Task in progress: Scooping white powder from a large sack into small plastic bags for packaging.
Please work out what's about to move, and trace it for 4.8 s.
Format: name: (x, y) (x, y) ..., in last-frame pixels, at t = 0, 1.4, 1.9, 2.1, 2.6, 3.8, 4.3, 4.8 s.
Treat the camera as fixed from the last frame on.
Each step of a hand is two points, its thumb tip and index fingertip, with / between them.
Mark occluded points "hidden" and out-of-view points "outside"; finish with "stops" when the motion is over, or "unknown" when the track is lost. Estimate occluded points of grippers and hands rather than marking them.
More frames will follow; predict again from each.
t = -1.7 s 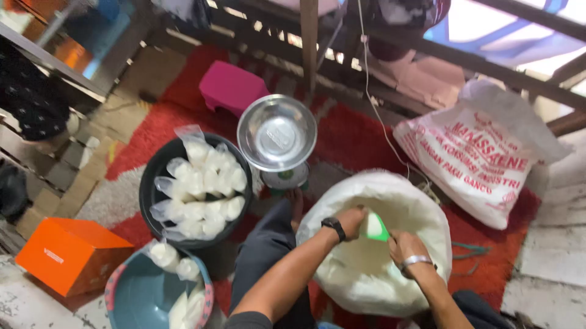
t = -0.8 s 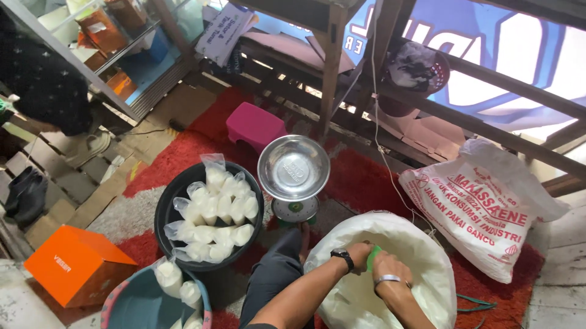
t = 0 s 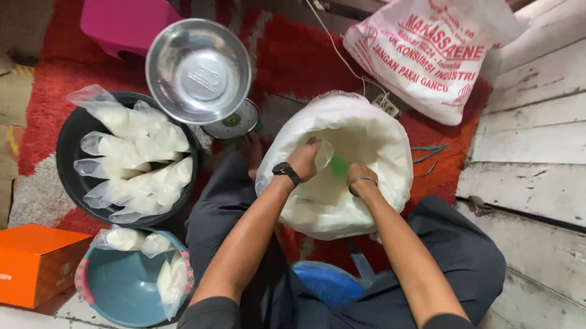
green plastic scoop: (339, 166) (349, 171) (340, 161) (339, 159) (329, 157) (343, 177) (333, 172) (334, 168)
clear plastic bag of white powder: (322, 156) (323, 160) (323, 162) (322, 162) (319, 162) (328, 158) (311, 165) (313, 170)
right hand: (352, 183)/(353, 180) (376, 176)/(367, 170) (355, 169)/(350, 168) (354, 168)/(354, 171) (350, 177)/(348, 166) (345, 186)/(346, 185) (353, 179)/(354, 176) (353, 178)/(352, 173)

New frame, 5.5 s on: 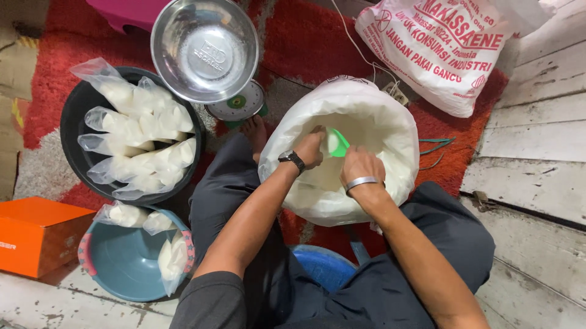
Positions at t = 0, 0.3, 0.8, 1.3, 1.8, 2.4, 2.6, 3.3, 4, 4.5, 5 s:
green plastic scoop: (338, 143) (337, 146) (347, 157) (338, 175) (357, 154) (348, 148) (347, 148) (346, 143) (357, 147) (344, 154) (368, 150)
clear plastic bag of white powder: (326, 148) (324, 151) (325, 150) (323, 153) (327, 150) (326, 150) (328, 152) (329, 147) (329, 146) (337, 148) (357, 164)
left hand: (320, 157)/(325, 133) (319, 156)/(322, 130) (317, 151)/(323, 134) (310, 149)/(320, 129) (313, 152)/(322, 129) (321, 151)/(332, 132) (318, 151)/(331, 132) (318, 151)/(329, 129) (320, 153)/(323, 147) (325, 149)/(329, 149) (358, 178)/(354, 162)
right hand: (351, 166)/(353, 158) (356, 172)/(351, 160) (362, 166)/(363, 165) (343, 171)/(342, 174) (373, 159)/(372, 163) (363, 153)/(364, 158) (366, 153)/(367, 159) (358, 153)/(362, 160) (365, 156)/(373, 149) (346, 142)/(345, 141) (373, 154)/(372, 151)

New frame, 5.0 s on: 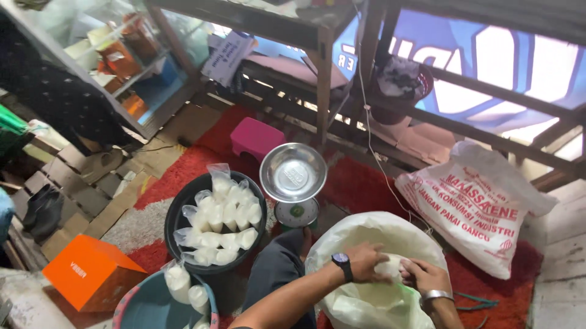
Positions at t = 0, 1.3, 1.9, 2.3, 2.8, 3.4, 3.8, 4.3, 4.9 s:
clear plastic bag of white powder: (388, 267) (383, 279) (384, 265) (375, 280) (386, 288) (339, 193) (295, 185) (298, 185) (299, 188)
left hand: (389, 276)/(386, 265) (361, 258)/(384, 269) (359, 254)/(361, 246) (344, 256)/(366, 266) (368, 276)/(361, 277) (381, 307)/(374, 304) (360, 291)/(368, 291) (361, 297)/(369, 294) (359, 289)/(355, 287)
right hand: (402, 262)/(401, 261) (394, 267)/(387, 259) (381, 265)/(383, 259) (401, 268)/(389, 260) (420, 283)/(426, 292) (360, 184)/(370, 200) (312, 174)/(314, 182) (317, 180)/(319, 178) (397, 278)/(395, 276)

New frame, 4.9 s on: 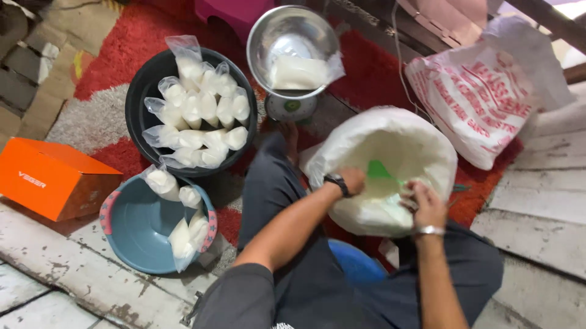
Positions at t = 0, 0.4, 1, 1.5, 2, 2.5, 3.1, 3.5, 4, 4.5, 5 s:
clear plastic bag of white powder: (301, 73) (301, 73) (301, 73) (301, 73) (301, 73) (296, 69) (199, 117) (144, 222) (169, 213) (170, 208) (169, 206)
left hand: (363, 186)/(358, 184) (348, 201)/(352, 190) (342, 202)/(346, 190) (348, 196)/(346, 191) (355, 131)/(346, 109) (325, 69)/(327, 69) (182, 112)/(179, 126) (129, 219)/(135, 227) (170, 219)/(177, 226) (171, 215)/(177, 217) (172, 208)/(170, 210)
right hand: (416, 184)/(412, 180) (404, 207)/(402, 202) (401, 210)/(399, 205) (394, 205)/(392, 202) (389, 205)/(386, 202) (388, 202)/(384, 199) (405, 208)/(402, 205) (406, 211)/(402, 211) (398, 217)/(395, 216) (397, 216)/(393, 215) (399, 210)/(395, 209)

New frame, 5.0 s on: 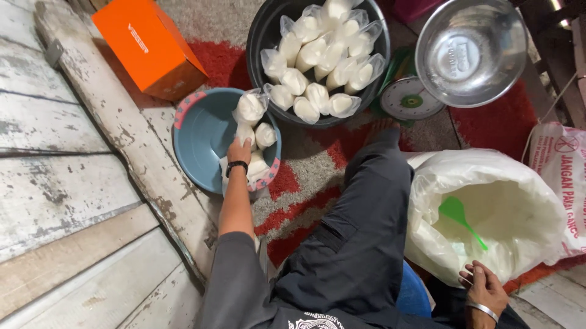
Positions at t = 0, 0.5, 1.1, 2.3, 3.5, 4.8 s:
left hand: (247, 139)/(242, 140) (386, 155)/(384, 139) outside (470, 308)/(487, 305) (397, 244)/(400, 236) outside
right hand: (480, 267)/(474, 263) (476, 271)/(471, 267) outside outside outside/(344, 327) outside

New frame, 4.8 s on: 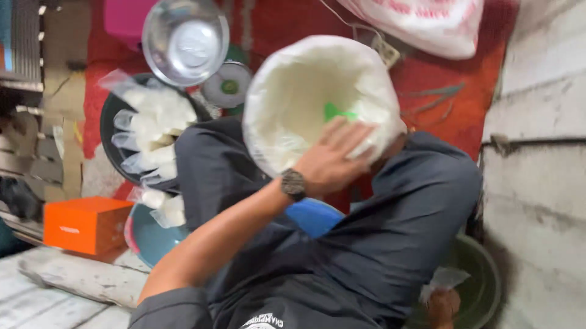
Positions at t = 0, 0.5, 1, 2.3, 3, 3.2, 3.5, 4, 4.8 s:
empty clear plastic bag: (444, 282) hidden hidden (316, 94) (328, 107) (332, 112) (311, 94) (310, 100) (310, 106)
left hand: (368, 165)/(375, 150) (308, 193)/(301, 183) (291, 187)/(286, 181) (304, 101)/(303, 96) (292, 149)/(291, 144) (293, 141)/(294, 139) (312, 102)/(305, 97) (302, 108)/(308, 107) (297, 118)/(300, 120)

